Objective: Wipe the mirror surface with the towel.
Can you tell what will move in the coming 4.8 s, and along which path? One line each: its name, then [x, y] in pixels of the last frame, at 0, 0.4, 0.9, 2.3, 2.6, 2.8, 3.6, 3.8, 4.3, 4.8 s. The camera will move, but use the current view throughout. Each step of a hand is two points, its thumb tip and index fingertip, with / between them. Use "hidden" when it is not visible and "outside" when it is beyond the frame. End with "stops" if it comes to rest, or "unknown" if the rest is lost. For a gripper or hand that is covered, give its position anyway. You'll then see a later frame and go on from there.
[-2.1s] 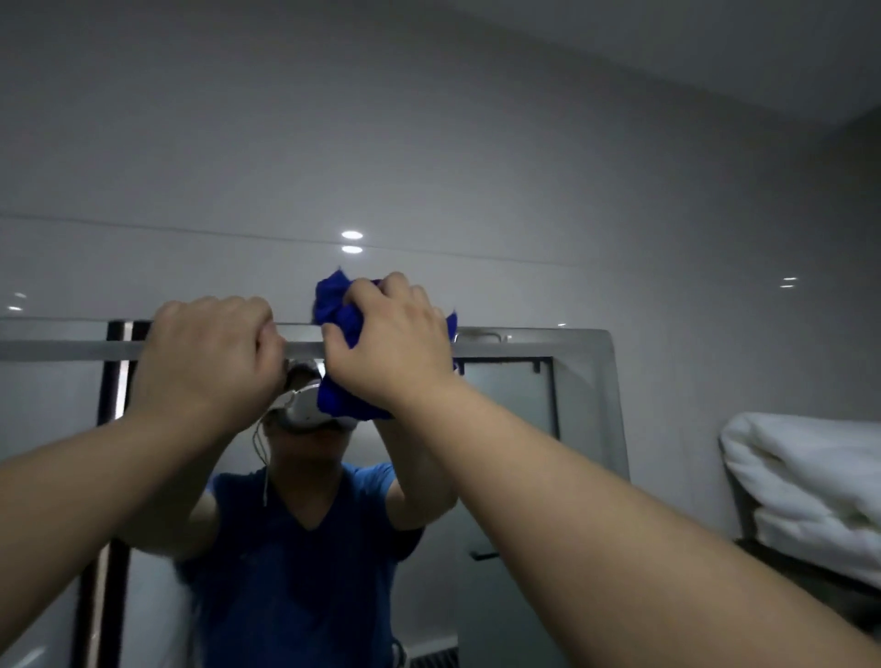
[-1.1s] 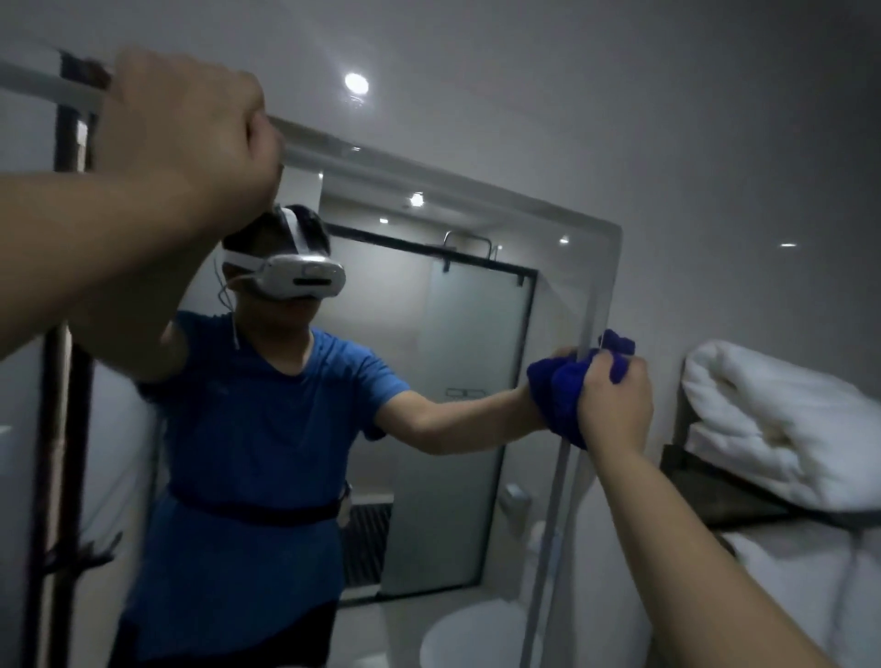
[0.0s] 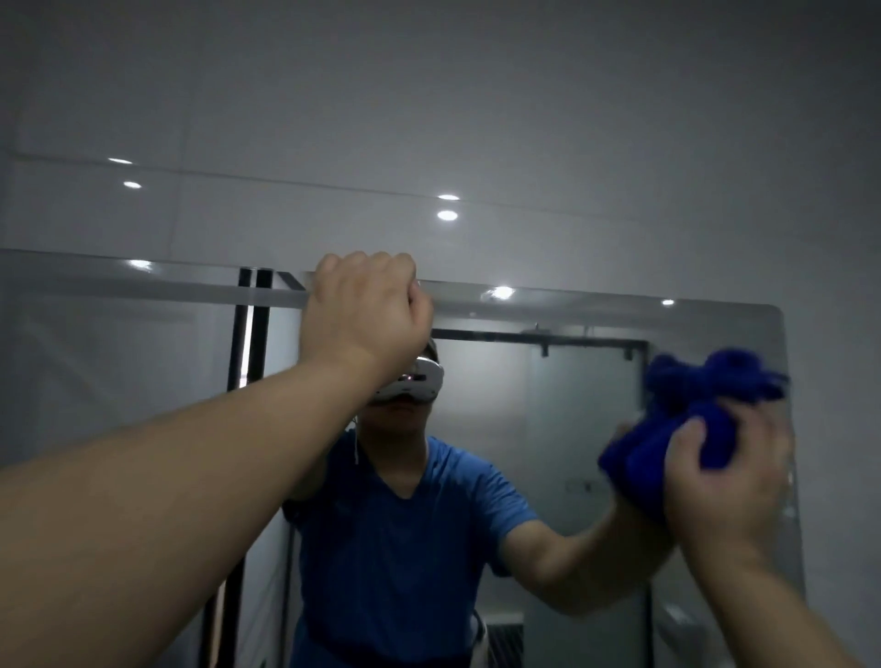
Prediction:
blue towel: [699, 420] [485, 379] [590, 452] [445, 480] [467, 417] [401, 309] [397, 455] [255, 294] [350, 456] [349, 424]
left hand: [408, 280]/[394, 300] [407, 278]/[393, 298] [410, 282]/[399, 303] [455, 552]/[437, 428] [471, 422]/[443, 331] [403, 312]/[330, 256] [369, 448]/[336, 386] [214, 323]/[146, 288] [318, 456]/[272, 397] [336, 405]/[315, 357]
right hand: [694, 423]/[711, 402] [469, 396]/[485, 363] [580, 473]/[592, 446] [510, 421]/[473, 393] [534, 451]/[522, 437] [530, 451]/[517, 432] [529, 453]/[517, 442] [528, 455]/[518, 445] [525, 450]/[516, 440] [527, 457]/[522, 447]

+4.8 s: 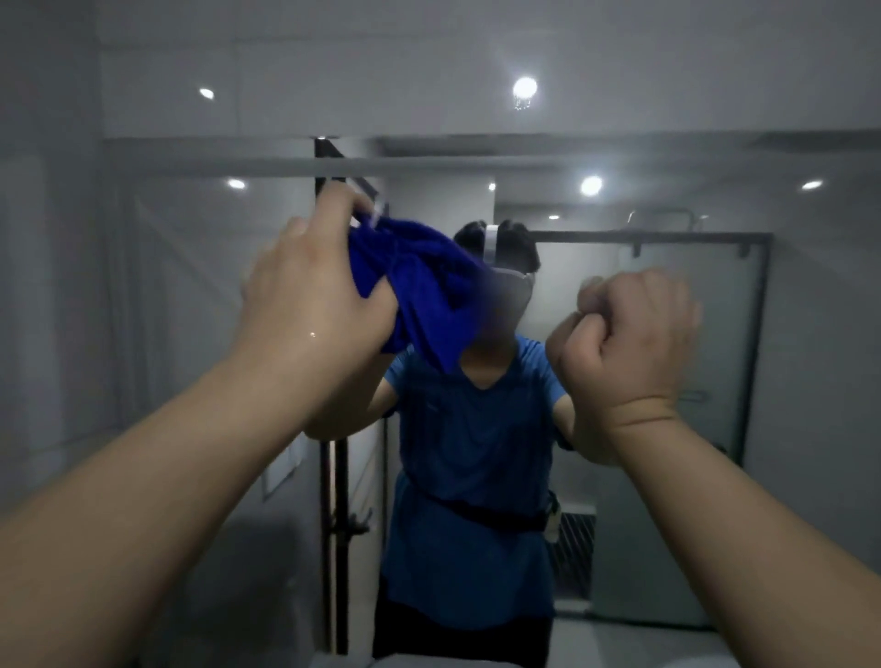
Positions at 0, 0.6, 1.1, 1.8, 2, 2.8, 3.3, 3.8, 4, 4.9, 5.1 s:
blue towel: [410, 282] [505, 358] [326, 559] [387, 567] [277, 421] [467, 490] [589, 535] [838, 398] [658, 451] [620, 618] outside
left hand: [396, 263]/[373, 215] [557, 411]/[543, 364] [355, 586]/[348, 535] [398, 608]/[401, 550] [310, 413]/[290, 381] unknown
right hand: [598, 325]/[593, 315] [593, 336]/[586, 335] [545, 542]/[556, 524] [549, 606]/[541, 597] [545, 605]/[538, 593] [534, 599]/[530, 587] [662, 566]/[593, 596] [817, 435]/[860, 432] [623, 518]/[655, 492] outside/[653, 618] outside

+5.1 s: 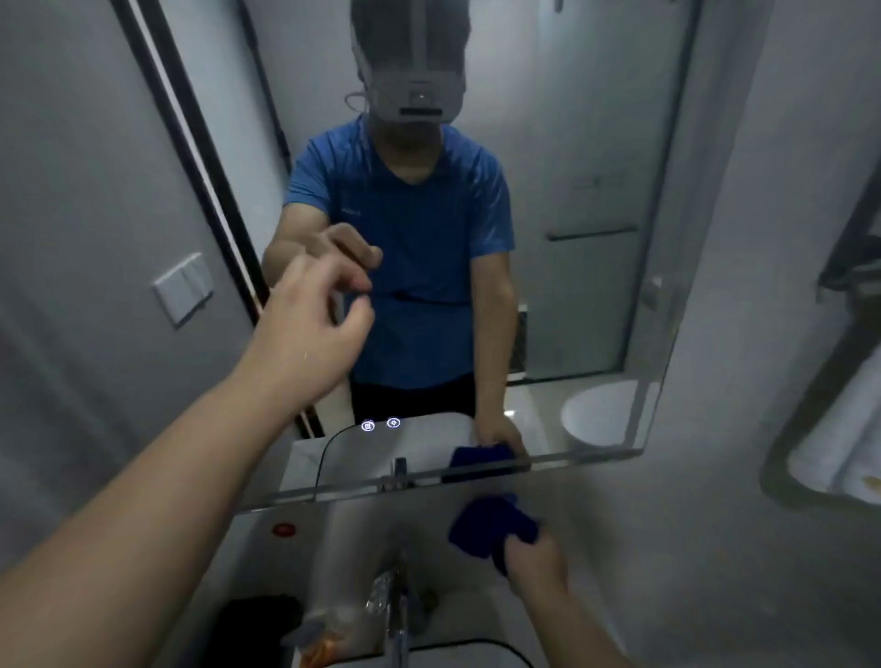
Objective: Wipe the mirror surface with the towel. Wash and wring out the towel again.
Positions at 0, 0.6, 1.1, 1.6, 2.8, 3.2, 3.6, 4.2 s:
blue towel: [491, 528] outside outside outside outside outside outside outside
chrome faucet handle: [381, 592] [381, 592] [381, 592] [381, 592] [383, 577] [383, 567] stops
left hand: [363, 297]/[366, 292] outside outside outside [376, 593]/[382, 627] outside outside outside
right hand: [505, 544]/[501, 531] outside outside outside outside outside outside outside

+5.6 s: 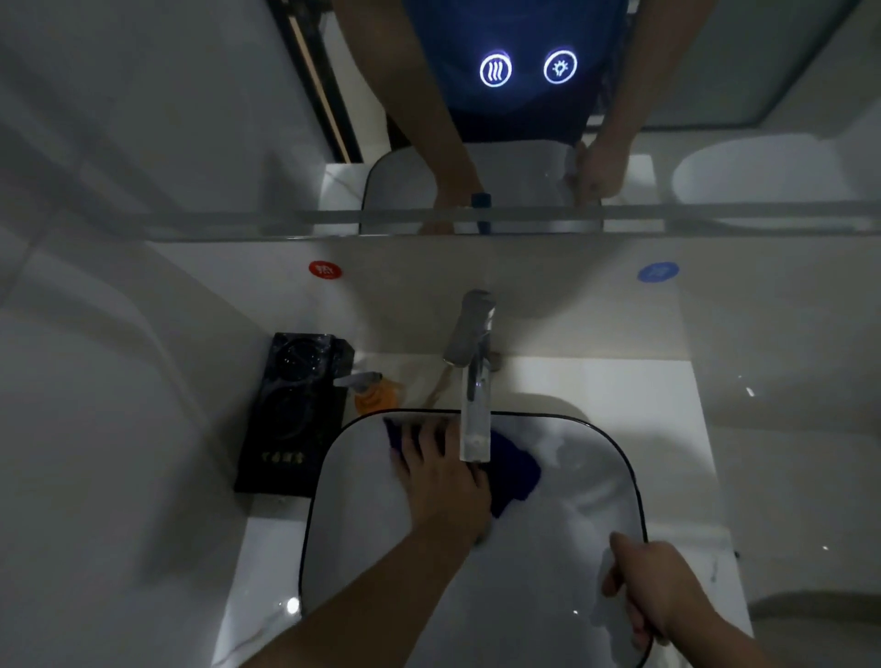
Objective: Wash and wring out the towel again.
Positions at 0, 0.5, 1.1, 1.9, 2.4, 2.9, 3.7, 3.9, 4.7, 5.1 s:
blue towel: [493, 468] [484, 485] [443, 477] [453, 526] [385, 580] [351, 608] [451, 612] [474, 596] outside [448, 649]
chrome faucet handle: [467, 335] [467, 335] [467, 335] [467, 335] [467, 335] [456, 362] stops
left hand: [479, 474]/[452, 429] [487, 483]/[464, 474] [426, 450]/[452, 469] [466, 523]/[455, 510] [401, 577]/[393, 543] [370, 607]/[377, 552] [519, 628]/[508, 562] [498, 631]/[487, 561] [462, 568]/[499, 578] [476, 562]/[509, 576]
right hand: [619, 546]/[617, 611] [622, 562]/[617, 614] [461, 445]/[450, 441] [498, 389]/[476, 382] [438, 443]/[425, 438] [447, 431]/[435, 397] [434, 480]/[445, 480] [484, 429]/[487, 453] [477, 667]/[419, 621] [479, 620]/[473, 589]

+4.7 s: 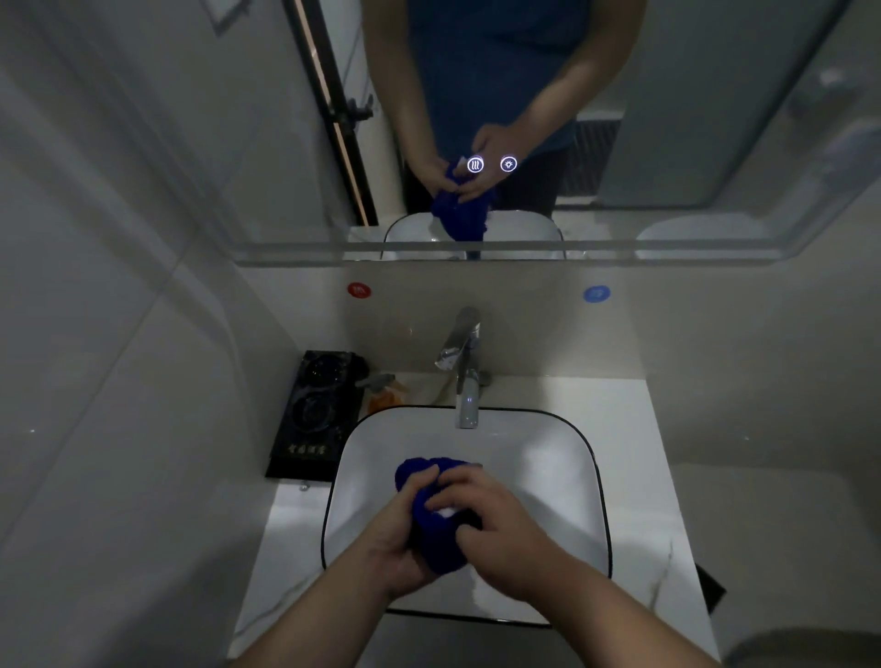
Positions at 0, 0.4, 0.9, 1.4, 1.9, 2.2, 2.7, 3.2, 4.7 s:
blue towel: [435, 515] [446, 510] [418, 520] [443, 539] [461, 529] [461, 542] [454, 509] [486, 515] [501, 494]
left hand: [456, 477]/[483, 500] [465, 472]/[490, 498] [437, 532]/[443, 532] [452, 551]/[471, 568] [490, 508]/[478, 524] [492, 558]/[475, 537] [461, 535]/[450, 488] [495, 538]/[490, 513] [481, 505]/[487, 477]
right hand: [465, 532]/[425, 509] [468, 523]/[463, 502] [494, 524]/[465, 451] [459, 550]/[429, 459] [475, 523]/[444, 473] [479, 539]/[456, 489] [457, 532]/[464, 502] [500, 522]/[506, 452] [505, 543]/[509, 531]

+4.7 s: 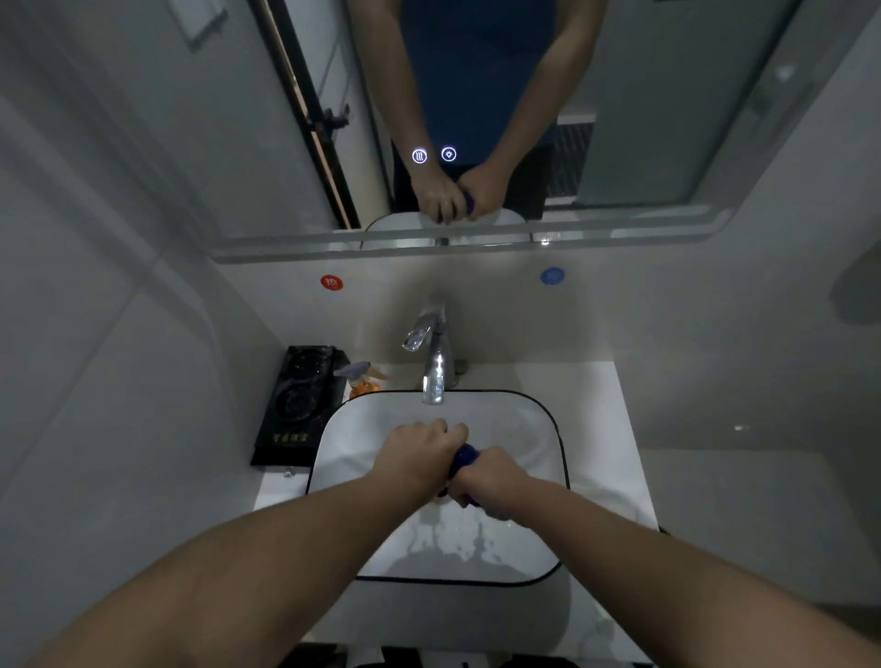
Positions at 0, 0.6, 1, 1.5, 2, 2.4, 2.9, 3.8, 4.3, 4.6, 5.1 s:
blue towel: [463, 461] [451, 469] [434, 498] [429, 485] [431, 470] [431, 491] [425, 498] [444, 483] [449, 484] [455, 445] [489, 490]
left hand: [446, 474]/[450, 448] [464, 502]/[449, 495] [459, 509]/[460, 520] [451, 499]/[453, 502] unknown
right hand: [464, 503]/[469, 493] [475, 493]/[462, 406] [457, 490]/[437, 451] [460, 490]/[404, 413] [478, 481]/[446, 409] [461, 481]/[396, 428] [460, 496]/[418, 453] [475, 504]/[469, 496] [485, 513]/[472, 500] [482, 455]/[504, 415] [488, 425]/[475, 439]

